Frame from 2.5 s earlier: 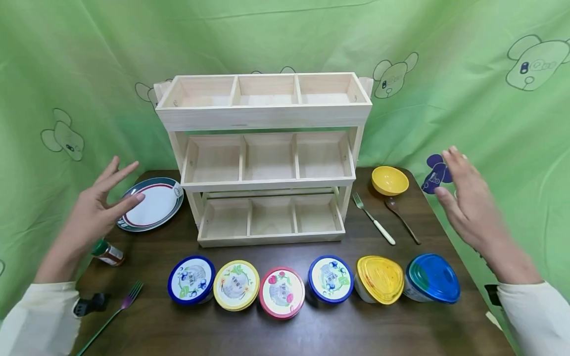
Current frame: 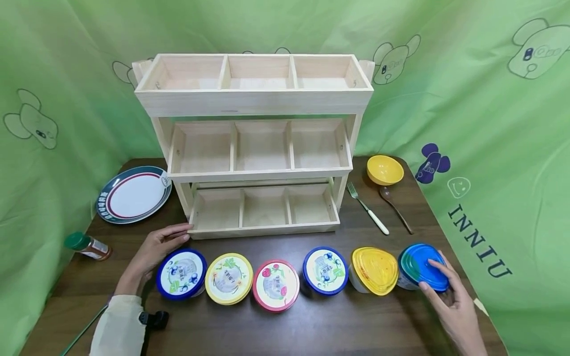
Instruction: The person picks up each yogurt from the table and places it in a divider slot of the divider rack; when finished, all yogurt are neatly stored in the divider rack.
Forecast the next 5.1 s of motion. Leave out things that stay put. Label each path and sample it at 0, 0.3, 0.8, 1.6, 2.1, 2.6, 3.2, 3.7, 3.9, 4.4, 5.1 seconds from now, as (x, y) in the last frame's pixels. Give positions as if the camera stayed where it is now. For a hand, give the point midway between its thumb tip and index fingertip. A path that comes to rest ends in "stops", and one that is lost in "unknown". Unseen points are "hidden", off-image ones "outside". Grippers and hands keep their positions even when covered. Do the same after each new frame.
yogurt cup with blue triangular lid: (424, 268) (423, 267) (423, 263) (439, 235) (442, 216) (426, 198) (396, 155) (375, 144) (369, 144) (356, 139) (342, 140)
right hand: (432, 271) (432, 271) (433, 267) (453, 242) (457, 222) (440, 204) (408, 160) (387, 147) (380, 147) (367, 143) (351, 148)

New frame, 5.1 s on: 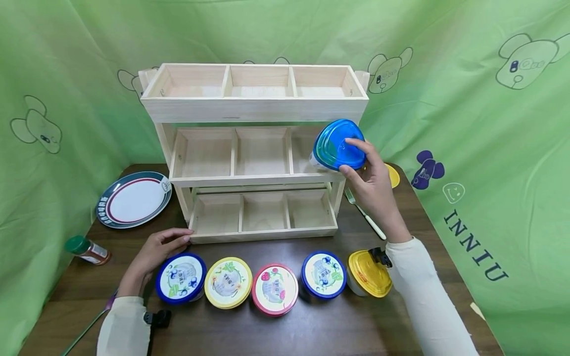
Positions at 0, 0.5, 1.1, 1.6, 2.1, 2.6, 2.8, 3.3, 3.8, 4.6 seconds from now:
yogurt cup with blue triangular lid: (338, 145) (333, 147) (326, 148) stops
right hand: (348, 152) (341, 151) (335, 151) (336, 150) (386, 144) (441, 157) (451, 170) (458, 217) (434, 242) (399, 268)

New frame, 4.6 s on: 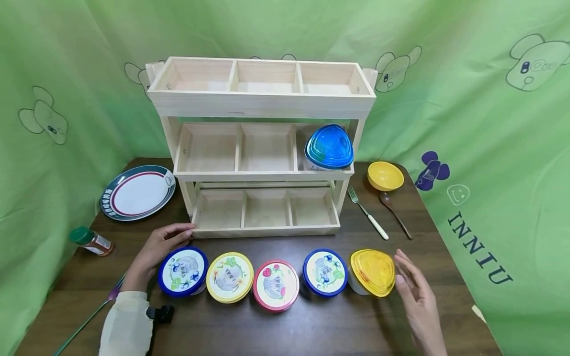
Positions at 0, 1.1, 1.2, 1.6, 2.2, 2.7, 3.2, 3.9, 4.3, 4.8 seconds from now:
yogurt cup with yellow triangular lid: (372, 272) (377, 272) (381, 272) (399, 261) (420, 235) (412, 213) (414, 195) (405, 174) (388, 166) (353, 155)
right hand: (401, 269) (395, 271) (400, 270) (419, 258) (446, 231) (439, 206) (438, 188) (431, 169) (413, 159) (377, 146)

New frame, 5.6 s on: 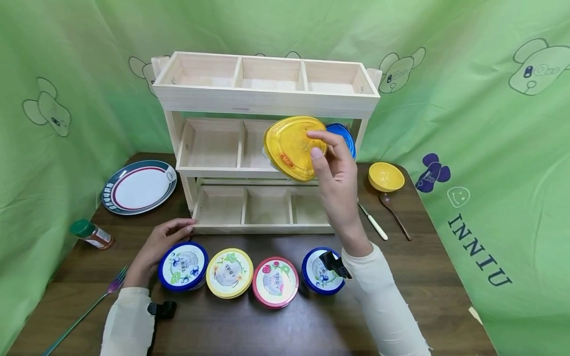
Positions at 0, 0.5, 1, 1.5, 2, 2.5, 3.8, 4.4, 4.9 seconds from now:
yogurt cup with yellow triangular lid: (296, 147) (279, 142) (270, 143) stops
right hand: (315, 141) (294, 135) (280, 136) (279, 134) (290, 140) (342, 156) (373, 237) (347, 262) (336, 267)

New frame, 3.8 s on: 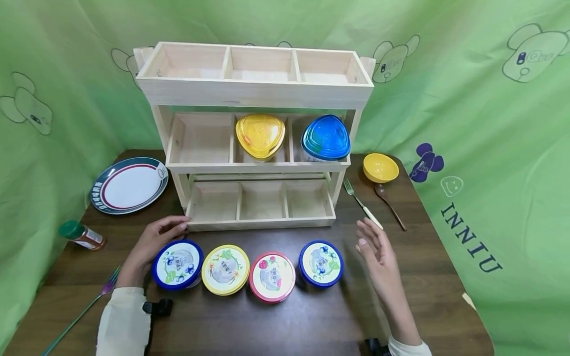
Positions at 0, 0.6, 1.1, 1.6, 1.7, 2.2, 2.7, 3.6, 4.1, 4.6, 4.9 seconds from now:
round blueberry yogurt cup with blue-rimmed lid: (321, 263) (321, 263) (321, 265) (323, 264) (325, 263) (345, 245) (361, 224) (360, 197) (352, 181) (339, 162) (330, 151)
right hand: (369, 230) (343, 256) (333, 261) (333, 259) (336, 258) (360, 241) (378, 218) (378, 189) (371, 171) (359, 153) (350, 142)

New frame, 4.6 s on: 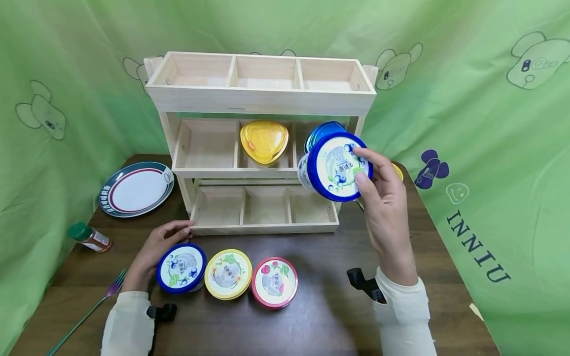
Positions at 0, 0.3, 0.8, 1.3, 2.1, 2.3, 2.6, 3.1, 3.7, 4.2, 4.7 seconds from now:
round blueberry yogurt cup with blue-rimmed lid: (339, 166) (330, 155) (310, 139) (272, 136) (223, 136) (215, 136) (206, 140) (204, 139) (208, 145) stops
right hand: (361, 159) (352, 148) (332, 132) (291, 129) (239, 130) (230, 130) (219, 133) (215, 134) (212, 147) (229, 163) (289, 170)

